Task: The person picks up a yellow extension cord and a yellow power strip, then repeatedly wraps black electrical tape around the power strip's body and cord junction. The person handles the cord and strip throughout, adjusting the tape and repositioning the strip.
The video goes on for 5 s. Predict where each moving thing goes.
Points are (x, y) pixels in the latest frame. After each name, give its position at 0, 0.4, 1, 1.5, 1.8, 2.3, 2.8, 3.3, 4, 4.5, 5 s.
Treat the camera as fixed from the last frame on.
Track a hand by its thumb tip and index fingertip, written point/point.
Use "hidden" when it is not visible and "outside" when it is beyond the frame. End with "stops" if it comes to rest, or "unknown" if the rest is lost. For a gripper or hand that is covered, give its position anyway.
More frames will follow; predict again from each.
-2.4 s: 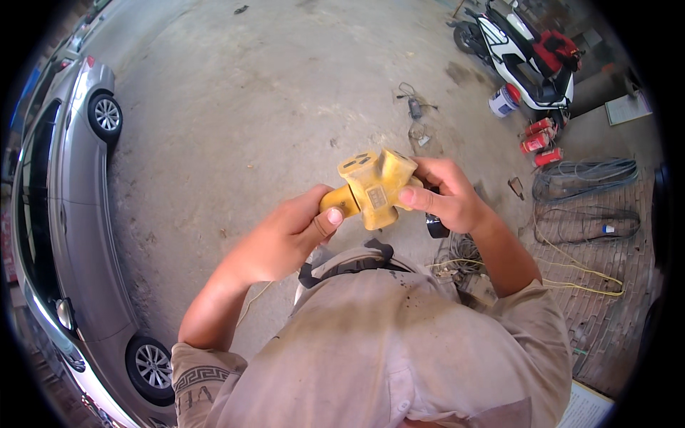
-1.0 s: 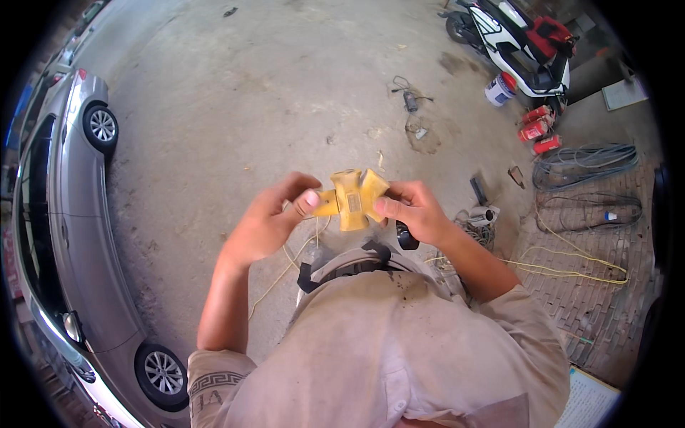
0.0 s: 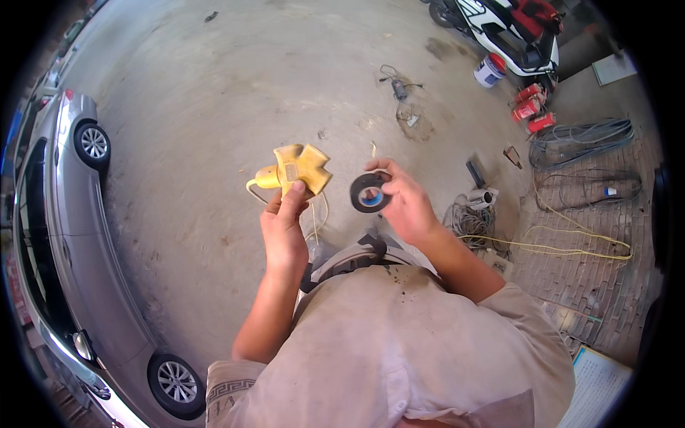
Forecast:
yellow multi-outlet power strip: (301, 169) (301, 154) (301, 155) (312, 161) (314, 166) (317, 159) (303, 153) (324, 165) (308, 185) (304, 146) (316, 153)
yellow extension cord with plug: (265, 179) (270, 173) (268, 172) (280, 172) (283, 175) (288, 166) (275, 163) (287, 159) (296, 169) (265, 155) (281, 158)
black electrical tape roll: (370, 193) (340, 211) (333, 219) (332, 224) (332, 227) (334, 222) (329, 206) (360, 192) (374, 181) (338, 217) (339, 219)
left hand: (294, 184)/(302, 181) (301, 169)/(310, 168) (306, 168)/(312, 173) (319, 173)/(309, 177) (322, 176)/(310, 180) (325, 171)/(312, 175) (312, 160)/(304, 164) (320, 180)/(319, 177) (311, 203)/(291, 184) (311, 159)/(304, 163) (325, 167)/(307, 173)
right hand: (386, 183)/(369, 166) (355, 219)/(351, 192) (348, 225)/(353, 210) (340, 225)/(341, 232) (342, 226)/(339, 235) (340, 222)/(344, 223) (322, 238)/(314, 224) (360, 197)/(353, 195) (376, 208)/(367, 188) (339, 245)/(340, 226) (334, 245)/(337, 229)

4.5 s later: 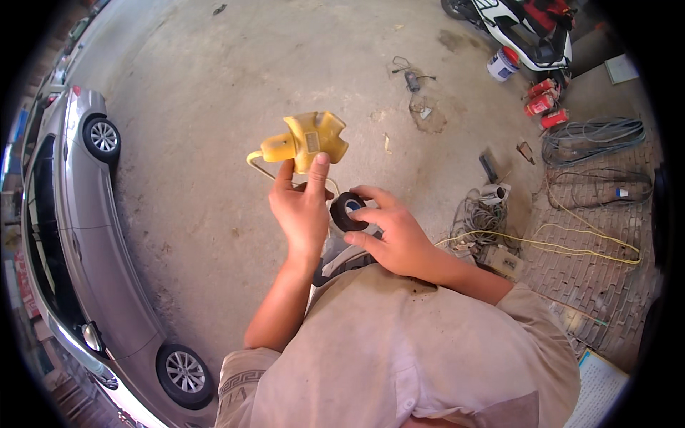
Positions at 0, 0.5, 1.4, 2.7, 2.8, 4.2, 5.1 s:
yellow multi-outlet power strip: (315, 139) (327, 146) (319, 157) (329, 158) (329, 157) (304, 192) (324, 224)
yellow extension cord with plug: (275, 149) (292, 151) (282, 159) (330, 181) (330, 181) (276, 175) (330, 207)
black electrical tape roll: (350, 212) (351, 214) (346, 218) (383, 213) (384, 214) (353, 163) (331, 193)
left hand: (323, 152)/(316, 157) (336, 160)/(319, 167) (318, 170)/(313, 171) (322, 186)/(312, 165) (321, 186)/(311, 166) (291, 197)/(295, 191) (331, 225)/(321, 228)
right hand: (350, 240)/(352, 220) (346, 240)/(349, 224) (342, 224)/(353, 218) (353, 184)/(362, 210) (353, 185)/(363, 211) (334, 173)/(342, 159) (341, 203)/(325, 200)

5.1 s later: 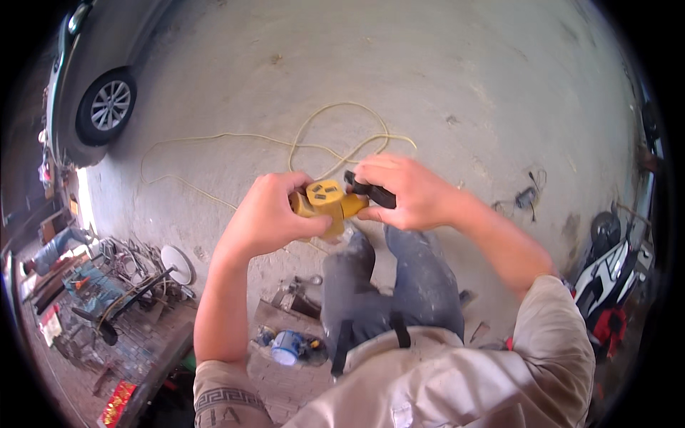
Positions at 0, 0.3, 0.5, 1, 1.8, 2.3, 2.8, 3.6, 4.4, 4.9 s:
yellow multi-outlet power strip: (322, 205) (319, 174) (323, 155) (325, 146) (316, 154) (320, 157) (318, 156) stops
yellow extension cord with plug: (354, 203) (341, 177) (341, 164) (340, 153) (330, 166) (330, 178) stops
black electrical tape roll: (378, 195) (359, 168) (357, 159) (354, 148) (352, 149) (343, 175) (342, 171) stops
left hand: (325, 221)/(315, 199) (311, 170)/(314, 166) (326, 162)/(325, 153) (330, 153)/(327, 145) (324, 159)/(318, 152) (328, 164)/(321, 157) (325, 163)/(318, 156) (324, 164)/(314, 157) stops
right hand: (368, 219)/(363, 191) (342, 183)/(349, 172) (344, 168)/(352, 161) (341, 157)/(348, 151) (341, 153)/(343, 151) (335, 168)/(332, 172) (330, 162)/(329, 168) (327, 165)/(326, 171) (326, 164)/(326, 171) (322, 162)/(323, 167)

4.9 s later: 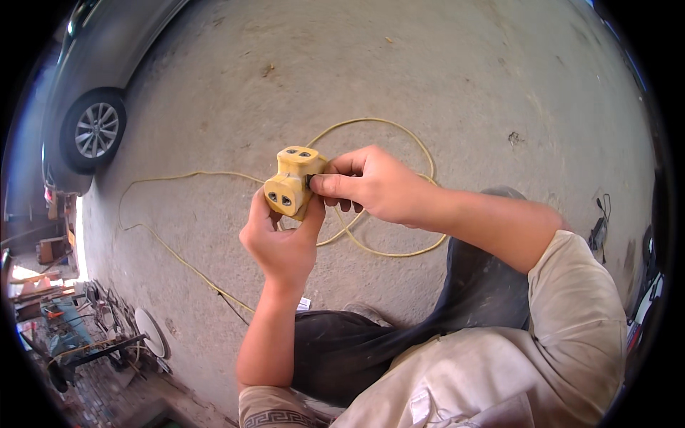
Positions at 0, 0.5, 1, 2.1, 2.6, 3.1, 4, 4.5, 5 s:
yellow multi-outlet power strip: (294, 180) (291, 180) (283, 181) (276, 180) (318, 205) (366, 208) (312, 164) (281, 162) (276, 167)
yellow extension cord with plug: (345, 228) (341, 232) (335, 239) (336, 221) (368, 222) (406, 204) (336, 224) (330, 224) (333, 219)
black electrical tape roll: (354, 208) (352, 209) (340, 199) (329, 182) (335, 173) (340, 165) (341, 201) (354, 189) (365, 177)
left hand: (315, 192)/(292, 180) (315, 196)/(291, 181) (277, 174)/(280, 172) (239, 169)/(269, 158) (306, 183)/(320, 189) (384, 209)/(351, 222) (301, 169)/(304, 173) (255, 166)/(272, 151) (245, 175)/(268, 153)
right hand: (312, 184)/(318, 200) (305, 183)/(328, 215) (308, 198)/(332, 218) (320, 217)/(326, 191) (369, 204)/(332, 211) (326, 135)/(324, 167) (343, 206)/(345, 223) (335, 214)/(354, 203) (342, 196)/(362, 190)

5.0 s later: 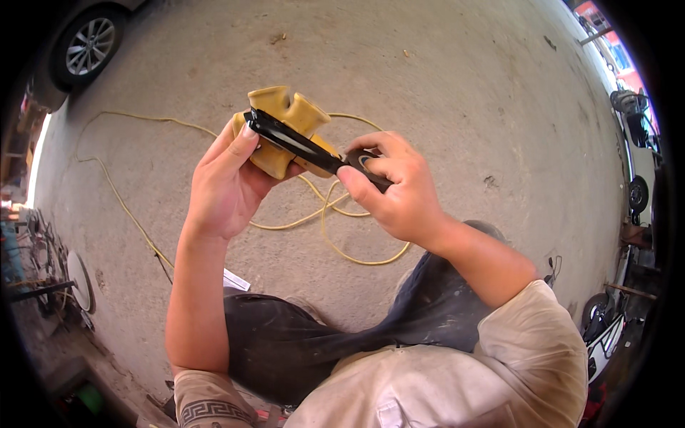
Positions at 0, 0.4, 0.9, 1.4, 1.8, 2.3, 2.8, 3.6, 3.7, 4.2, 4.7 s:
yellow multi-outlet power strip: (280, 128) (287, 131) (288, 141) (360, 200) (359, 191) (300, 126) (254, 117) (284, 132) (304, 152) (354, 183) (339, 160)
yellow extension cord with plug: (324, 203) (331, 203) (343, 209) (409, 202) (396, 207) (310, 215) (324, 199) (339, 204) (349, 212) (400, 211) (347, 208)
black electrical tape roll: (369, 170) (366, 180) (341, 148) (346, 153) (380, 131) (331, 183) (350, 177) (345, 152) (344, 155) (359, 130) (362, 138)
left hand: (244, 125)/(276, 111) (248, 119)/(290, 120) (244, 122)/(290, 123) (359, 201)/(339, 204) (357, 186)/(333, 199) (283, 122)/(288, 132) (220, 113)/(250, 114) (239, 116)/(281, 121) (257, 124)/(298, 131) (352, 185)/(332, 172) (325, 142)/(325, 148)
right hand: (342, 182)/(359, 182) (341, 194)/(354, 193) (335, 180)/(338, 148) (379, 181)/(328, 161) (407, 93)/(357, 117) (338, 193)/(335, 207) (327, 182)/(349, 195) (327, 177)/(340, 165) (329, 190)/(325, 164) (370, 153)/(329, 134) (365, 108)/(340, 156)

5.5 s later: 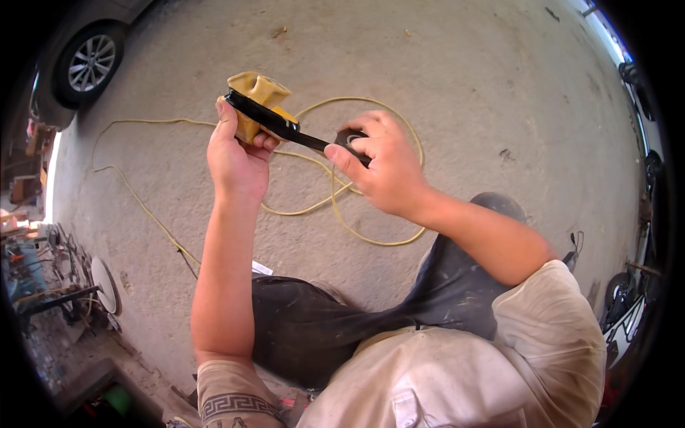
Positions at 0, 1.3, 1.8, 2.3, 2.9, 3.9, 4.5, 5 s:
yellow multi-outlet power strip: (256, 104) (371, 155) (319, 112) (264, 101) (323, 131) (339, 126) (278, 98) (265, 95)
yellow extension cord with plug: (335, 188) (407, 184) (342, 183) (330, 180) (358, 182) (357, 182) (329, 180) (323, 179)
black electrical tape roll: (353, 148) (383, 78) (335, 124) (355, 150) hidden (378, 122) (346, 159) (362, 168)
left hand: (219, 100)/(250, 103) (378, 153)/(353, 142) (305, 103)/(314, 115) (230, 96)/(260, 102) (285, 109)/(314, 115) (343, 123)/(333, 118) (262, 93)/(266, 102) (239, 93)/(254, 96)
right hand: (330, 156)/(347, 155) (412, 47)/(372, 66) (348, 138)/(339, 159) (329, 154)/(357, 170) (347, 156)/(334, 131) (381, 109)/(355, 140) (337, 169)/(355, 191) (342, 165)/(359, 195)

